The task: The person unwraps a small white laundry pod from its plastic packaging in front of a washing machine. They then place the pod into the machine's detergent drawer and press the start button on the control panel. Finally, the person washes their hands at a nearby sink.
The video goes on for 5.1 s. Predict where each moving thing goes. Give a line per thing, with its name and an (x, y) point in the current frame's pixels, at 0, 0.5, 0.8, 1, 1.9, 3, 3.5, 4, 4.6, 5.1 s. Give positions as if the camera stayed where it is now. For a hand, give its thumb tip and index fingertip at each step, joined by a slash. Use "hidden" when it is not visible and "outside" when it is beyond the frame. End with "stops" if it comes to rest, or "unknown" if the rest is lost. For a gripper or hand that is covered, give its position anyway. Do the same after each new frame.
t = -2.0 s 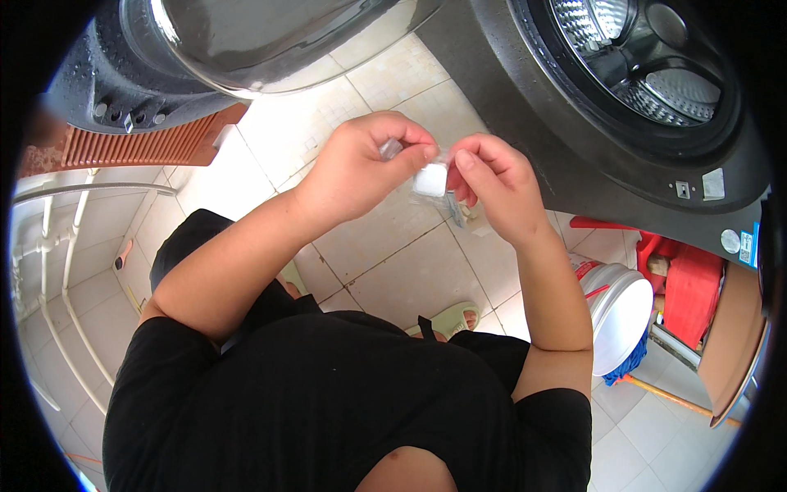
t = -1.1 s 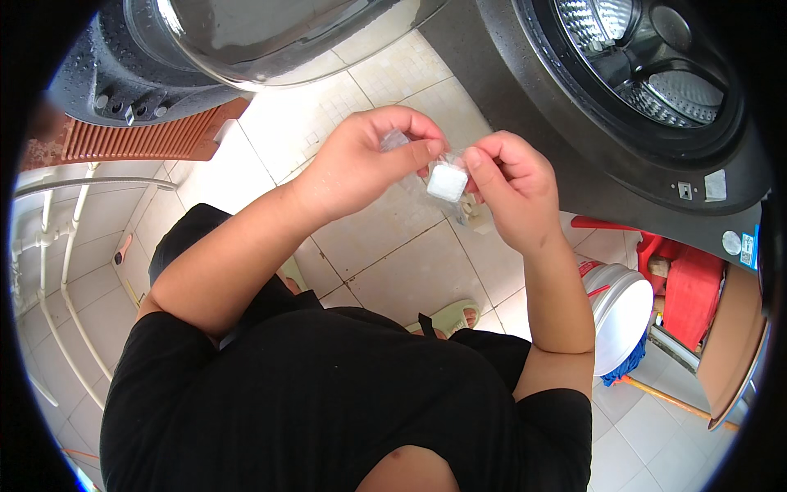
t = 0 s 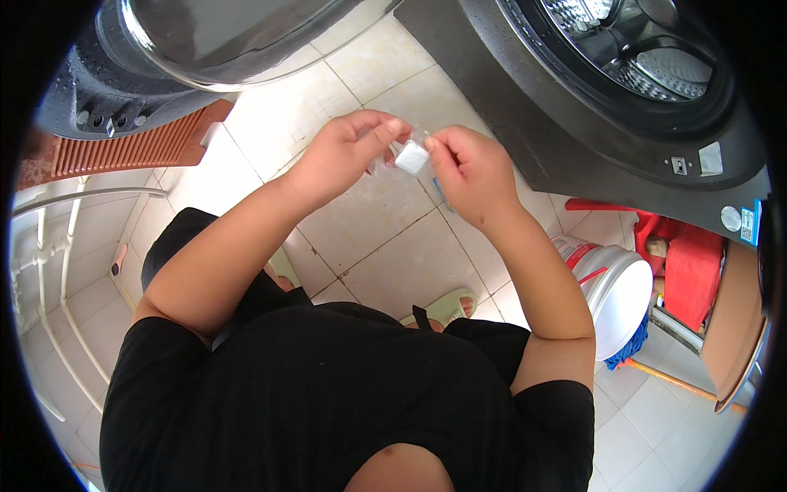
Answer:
white cleaning tablet: (412, 157) (419, 139) (413, 138) (411, 139) (415, 151) (420, 221) (432, 144) (433, 152) (413, 145) (404, 132)
crumpled clear plastic wrappers: (374, 157) (383, 167) (382, 146) (380, 142) (393, 162) hidden (369, 150) (380, 182) (366, 144) (353, 132)
clear plastic tablet wrapper: (416, 145) (418, 124) (414, 138) (413, 141) (416, 151) (420, 223) (455, 134) (453, 134) (420, 131) (413, 124)
left hand: (402, 136)/(402, 138) (411, 141)/(412, 143) (418, 150)/(420, 128) (421, 159)/(428, 131) (410, 166)/(421, 133) (407, 196)/(413, 188) (395, 157)/(390, 147) (402, 166)/(402, 152) (392, 123)/(390, 126) (393, 134)/(393, 129)
right hand: (429, 149)/(436, 158) (437, 140)/(432, 134) (414, 162)/(420, 140) (426, 159)/(430, 139) (430, 155)/(440, 157) (426, 196)/(433, 210) (495, 120)/(493, 131) (445, 124)/(413, 138) (419, 152)/(419, 144) (421, 141)/(413, 136)

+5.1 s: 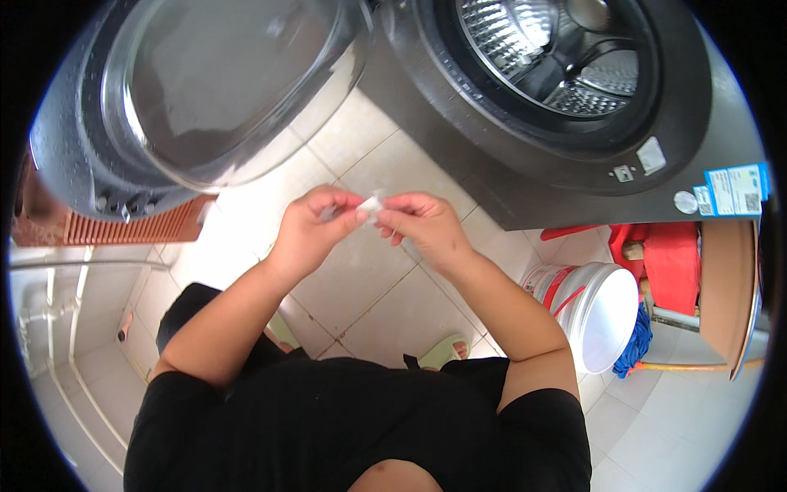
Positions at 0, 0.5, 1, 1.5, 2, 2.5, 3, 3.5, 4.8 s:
white cleaning tablet: (370, 207) (417, 158) (572, 76) hidden hidden hidden hidden hidden hidden
white cleaning tablet: hidden hidden hidden hidden hidden hidden hidden (396, 230) (369, 223)
crumpled clear plastic wrappers: (327, 214) (398, 187) (394, 205) (338, 228) (324, 240) (334, 249) (348, 258) (361, 235) (350, 224)
clear plastic tablet wrapper: (375, 200) (432, 198) (414, 210) hidden hidden hidden hidden hidden hidden
clear plastic tablet wrapper: hidden hidden hidden hidden hidden hidden hidden (397, 230) (371, 223)
left hand: (359, 212)/(360, 207) (415, 159)/(412, 160) (419, 208)/(412, 188) (341, 210)/(339, 201) (328, 219)/(326, 213) (333, 195)/(330, 229) (365, 223)/(367, 230) (386, 235)/(387, 229) (384, 247)/(364, 226)
right hand: (384, 214)/(378, 210) (441, 194)/(437, 199) (425, 207)/(415, 216) (434, 203)/(425, 216) (437, 246)/(438, 240) (430, 241)/(441, 245) (441, 243)/(442, 242) (405, 224)/(409, 226) (384, 230)/(382, 219)

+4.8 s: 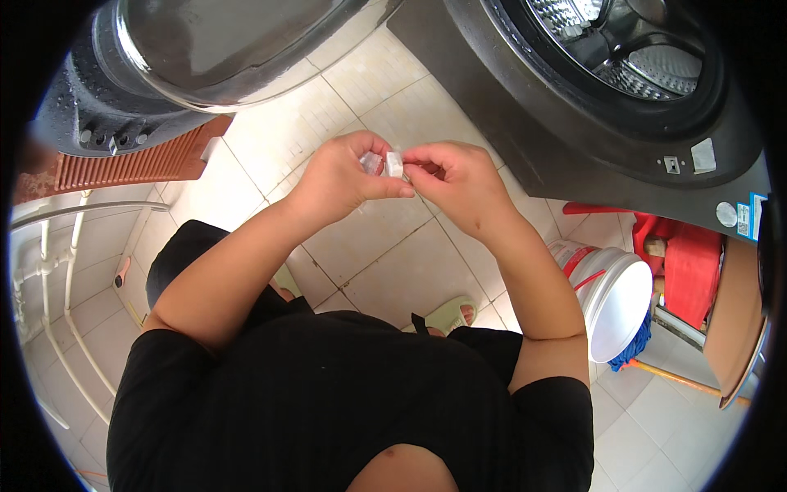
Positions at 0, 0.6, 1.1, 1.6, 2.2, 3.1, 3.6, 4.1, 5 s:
white cleaning tablet: (393, 164) (390, 166) (389, 162) (390, 177) (389, 144) (393, 164) (396, 169) (405, 195) (431, 169)
crumpled clear plastic wrappers: (371, 162) (371, 162) (371, 161) (377, 175) (356, 149) (369, 169) (374, 171) (366, 174) (365, 177)
clear plastic tablet wrapper: (396, 164) (391, 165) (390, 162) (391, 177) (392, 146) (396, 164) (399, 169) (405, 195) (432, 167)
left hand: (408, 193)/(387, 167) (398, 188)/(379, 160) (395, 183)/(374, 157) (402, 199)/(379, 171) (398, 162)/(391, 136) (397, 184)/(391, 165) (397, 191)/(393, 173) (397, 187)/(403, 167) (394, 186)/(388, 168)
right hand: (412, 173)/(409, 161) (403, 178)/(396, 168) (407, 173)/(401, 165) (408, 179)/(401, 165) (406, 168)/(405, 144) (420, 172)/(417, 166) (416, 167)/(413, 158) (423, 175)/(425, 176) (447, 160)/(456, 166)

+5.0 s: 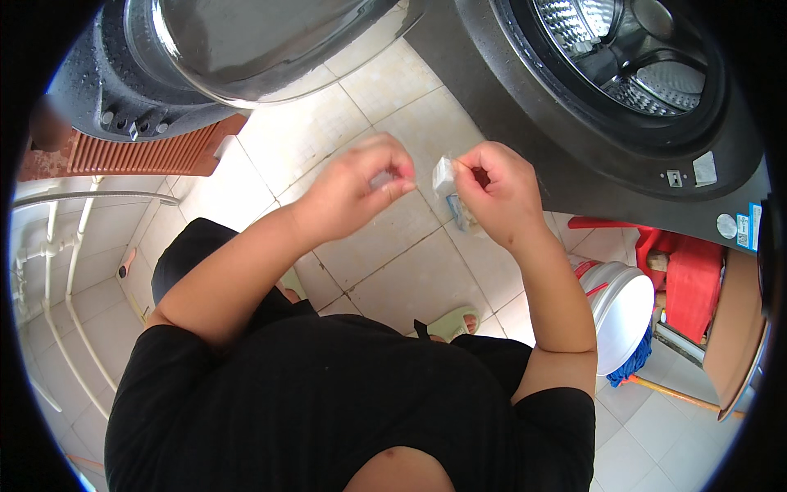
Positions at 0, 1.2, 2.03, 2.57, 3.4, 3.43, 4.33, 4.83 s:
white cleaning tablet: (444, 177) hidden (419, 163) (412, 163) (410, 178) (411, 179) (413, 235) (415, 235)
crumpled clear plastic wrappers: (380, 181) hidden (378, 172) (382, 181) (374, 194) (374, 194) (375, 204) (366, 194)
clear plastic tablet wrapper: (445, 175) hidden (425, 162) (420, 161) (406, 176) (407, 178) (413, 231) (416, 230)
left hand: (408, 191)/(403, 174) (402, 195)/(398, 192) (414, 179)/(410, 178) (392, 182)/(396, 185) (393, 163)/(390, 174) (396, 163)/(391, 170) (411, 211)/(404, 204) (406, 204)/(409, 196)
right hand: (459, 169)/(467, 175) (406, 208)/(419, 209) (437, 167)/(440, 177) (411, 177)/(410, 193) (426, 179)/(419, 170) (426, 178)/(421, 170) (416, 208)/(432, 222) (421, 206)/(427, 223)

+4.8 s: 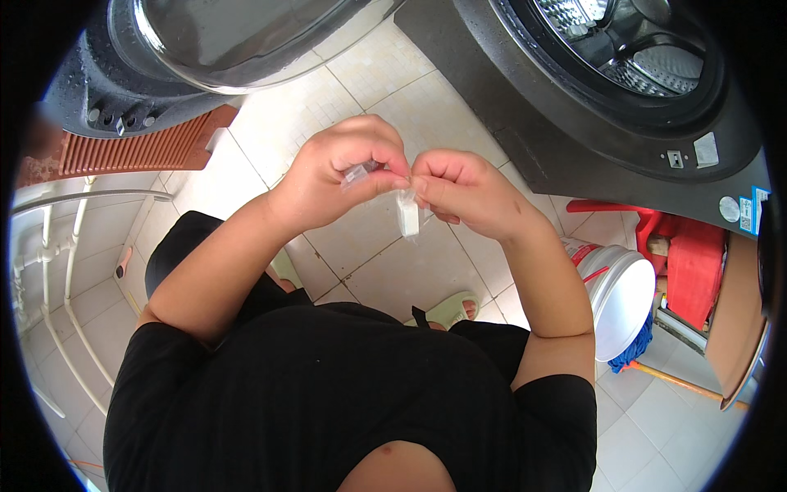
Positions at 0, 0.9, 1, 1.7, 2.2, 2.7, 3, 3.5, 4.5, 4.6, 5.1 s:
white cleaning tablet: (408, 215) (405, 145) (398, 143) (389, 131) (389, 135) (389, 147) (428, 113) hidden hidden hidden hidden
crumpled clear plastic wrappers: (357, 175) (371, 162) (369, 161) (366, 153) (358, 151) (349, 138) (374, 146) (355, 145) (381, 217) (375, 234) (209, 368)
clear plastic tablet wrapper: (409, 210) (422, 143) (413, 146) (385, 142) (380, 153) (373, 157) (384, 146) (362, 141) hidden hidden hidden
blue and white cardboard box: (460, 193) (460, 193) (460, 193) (460, 193) (460, 193) (460, 193) (460, 193) (460, 193) (515, 133) (534, 139) hidden
left hand: (398, 184)/(400, 175) (381, 120)/(388, 127) (375, 109)/(389, 119) (374, 119)/(381, 121) (376, 127)/(378, 121) (378, 136)/(377, 124) (366, 130)/(367, 119) (348, 137)/(359, 122) (371, 149)/(388, 155) (361, 169)/(380, 177) (171, 247)/(198, 227)
right hand: (414, 185)/(421, 203) (445, 130)/(439, 138) (432, 143)/(431, 144) (421, 133)/(428, 117) (412, 151)/(404, 130) (405, 157)/(408, 139) (438, 121)/(446, 114) (482, 149)/(494, 128) (579, 124)/(547, 94) (611, 139)/(568, 103) unknown

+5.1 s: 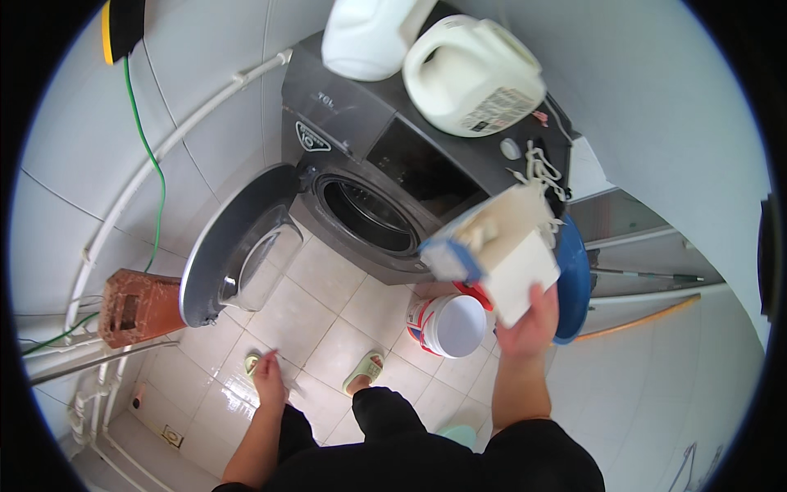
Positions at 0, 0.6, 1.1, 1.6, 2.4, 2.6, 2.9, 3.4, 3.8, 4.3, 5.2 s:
crumpled clear plastic wrappers: (289, 384) hidden hidden hidden (330, 373) (275, 369) (227, 347) (220, 347) (232, 353) (228, 357) hidden
blue and white cardboard box: (492, 246) (561, 132) (550, 125) (550, 125) (550, 125) (550, 125) (550, 125) (550, 125) hidden hidden hidden
round washing machine door: (240, 246) (241, 243) (240, 242) (302, 263) (361, 213) stops
left hand: (272, 357)/(276, 351) (195, 312)/(184, 294) (183, 301)/(177, 285) (298, 344)/(295, 332) (335, 334)/(341, 333) (281, 327)/(290, 328) (235, 307)/(245, 308) (232, 306)/(241, 307) (246, 312)/(255, 314) (244, 320)/(252, 322) unknown
right hand: (536, 285)/(530, 246) (582, 149)/(578, 143) (554, 228)/(545, 214) (472, 376)/(464, 370) (437, 302)/(425, 305) (412, 259)/(402, 266) (427, 219)/(417, 231) (430, 219)/(421, 228) (422, 220)/(415, 227) (429, 212)/(415, 224) (438, 212)/(416, 225)

